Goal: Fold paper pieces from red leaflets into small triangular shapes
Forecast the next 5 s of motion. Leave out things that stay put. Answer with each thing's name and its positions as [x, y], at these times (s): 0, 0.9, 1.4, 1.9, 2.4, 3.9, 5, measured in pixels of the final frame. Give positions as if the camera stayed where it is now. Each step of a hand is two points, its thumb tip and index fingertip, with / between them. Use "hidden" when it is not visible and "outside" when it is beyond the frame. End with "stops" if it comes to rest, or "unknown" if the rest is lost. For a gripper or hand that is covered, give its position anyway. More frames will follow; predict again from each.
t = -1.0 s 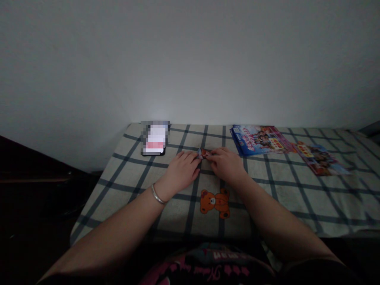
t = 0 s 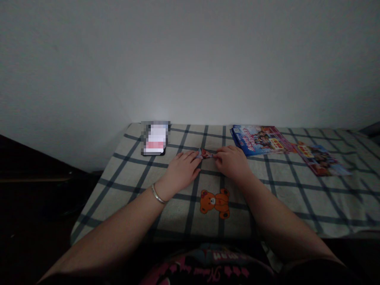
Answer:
folded colorful paper boat: [205, 154] [204, 154] [205, 154] [204, 154] [201, 158] [202, 160] [202, 163]
left hand: [198, 168]/[201, 159] [199, 169]/[203, 159] [198, 168]/[203, 159] [198, 167]/[202, 159] [195, 162]/[200, 154] [196, 159]/[202, 153] [198, 170]/[204, 170]
right hand: [218, 159]/[215, 158] [215, 159]/[213, 158] [215, 157]/[213, 159] [213, 160]/[211, 156] [208, 161]/[206, 156] [207, 158]/[207, 158] [205, 167]/[205, 160]

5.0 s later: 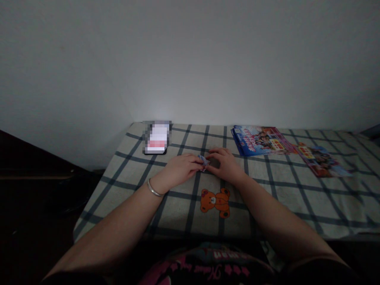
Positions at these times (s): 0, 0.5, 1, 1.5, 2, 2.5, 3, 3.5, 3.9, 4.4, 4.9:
left hand: [198, 170]/[205, 170] [195, 168]/[203, 167] [190, 168]/[198, 167] [194, 169]/[196, 166] [196, 167]/[196, 167] [197, 164]/[200, 155] [197, 162]/[200, 156] [199, 160]/[200, 163] [199, 161]/[197, 164] [201, 163]/[200, 163] [200, 163]/[201, 161]

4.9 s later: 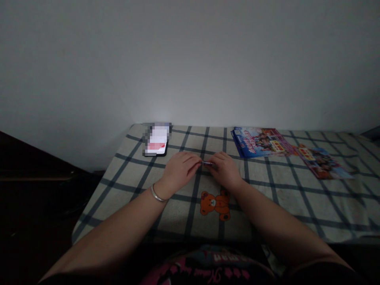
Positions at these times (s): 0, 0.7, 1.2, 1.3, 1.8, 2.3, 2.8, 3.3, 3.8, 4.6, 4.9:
left hand: [200, 165]/[201, 162] [200, 164]/[200, 164] [201, 165]/[201, 165] [201, 165]/[201, 166] [201, 165]/[203, 166] [200, 164]/[201, 165] [199, 163]/[199, 164] [194, 161]/[194, 162] [190, 161]/[196, 154] [197, 162]/[199, 158] [197, 163]/[204, 158]
right hand: [205, 165]/[206, 167] [206, 164]/[205, 165] [205, 165]/[205, 166] [206, 165]/[204, 166] [205, 165]/[205, 166] [206, 164]/[205, 166] [207, 164]/[206, 165] [213, 162]/[212, 161] [217, 164]/[212, 164] [209, 165]/[204, 161] [207, 164]/[207, 164]

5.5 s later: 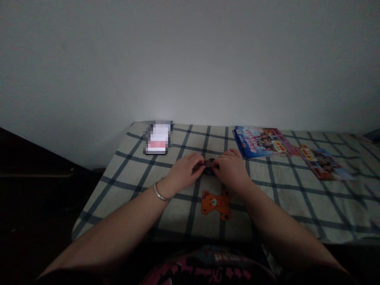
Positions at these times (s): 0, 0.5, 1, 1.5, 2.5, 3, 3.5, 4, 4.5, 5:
folded colorful paper boat: [209, 165] [209, 165] [209, 166] [208, 163] [204, 167] stops
left hand: [202, 167]/[204, 166] [202, 167]/[203, 168] [202, 168]/[204, 167] [201, 167]/[201, 165] [200, 165]/[195, 164] [200, 165]/[195, 165] [199, 166]/[192, 164] [191, 165]/[186, 163] [183, 161]/[186, 161] [184, 161]/[189, 161]
right hand: [213, 165]/[213, 168] [214, 167]/[213, 168] [214, 168]/[214, 167] [214, 165]/[212, 156] [207, 166]/[210, 165] [204, 168]/[208, 165] [206, 167]/[211, 164] [215, 163]/[219, 163] [219, 161]/[220, 162] [220, 162]/[219, 162]

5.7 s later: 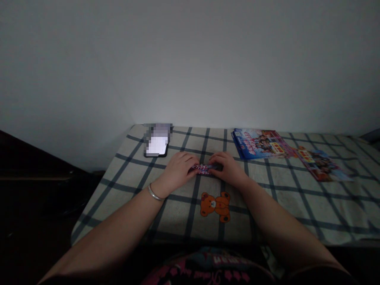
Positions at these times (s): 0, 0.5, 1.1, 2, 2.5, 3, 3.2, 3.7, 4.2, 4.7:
folded colorful paper boat: [203, 169] [203, 163] [203, 161] [201, 159] [204, 132] [201, 128] [201, 129] stops
left hand: [198, 170]/[199, 166] [199, 168]/[201, 163] [197, 166]/[202, 159] [195, 165]/[197, 150] [188, 159]/[190, 147] [186, 155]/[187, 144] [180, 150]/[179, 139] [180, 146]/[176, 132] [191, 165]/[193, 151] [197, 158]/[198, 147]
right hand: [209, 170]/[208, 166] [209, 169]/[207, 171] [211, 165]/[208, 161] [209, 159]/[207, 158] [209, 129]/[208, 130] [206, 127]/[205, 127] [208, 128]/[208, 124] [211, 147]/[208, 138] [211, 142]/[208, 134] [208, 132]/[205, 131]

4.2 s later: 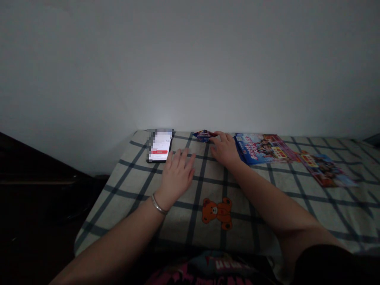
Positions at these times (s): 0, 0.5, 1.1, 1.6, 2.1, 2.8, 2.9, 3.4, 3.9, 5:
folded colorful paper boat: [205, 135] [205, 137] [193, 131] [192, 133] stops
red and blue printed leaflet: [262, 148] [262, 148] [262, 148] [262, 148] [262, 148] [262, 148] [262, 148] [253, 148] [215, 158] [209, 165]
left hand: [193, 170]/[196, 157] [199, 163]/[200, 153] [197, 166]/[197, 155] [196, 167]/[196, 155] [196, 168]/[197, 155] [196, 169]/[197, 157] [197, 169]/[197, 157] [197, 169]/[198, 156] [202, 178]/[208, 164] [197, 175]/[193, 179]
right hand: [213, 147]/[210, 139] [209, 137]/[207, 136] [203, 133]/[201, 134] [201, 135]/[198, 130] [210, 139]/[209, 130] [245, 156]/[249, 152] [246, 155]/[249, 155] [241, 159]/[241, 161] [214, 179]/[213, 181] [221, 175]/[220, 177]

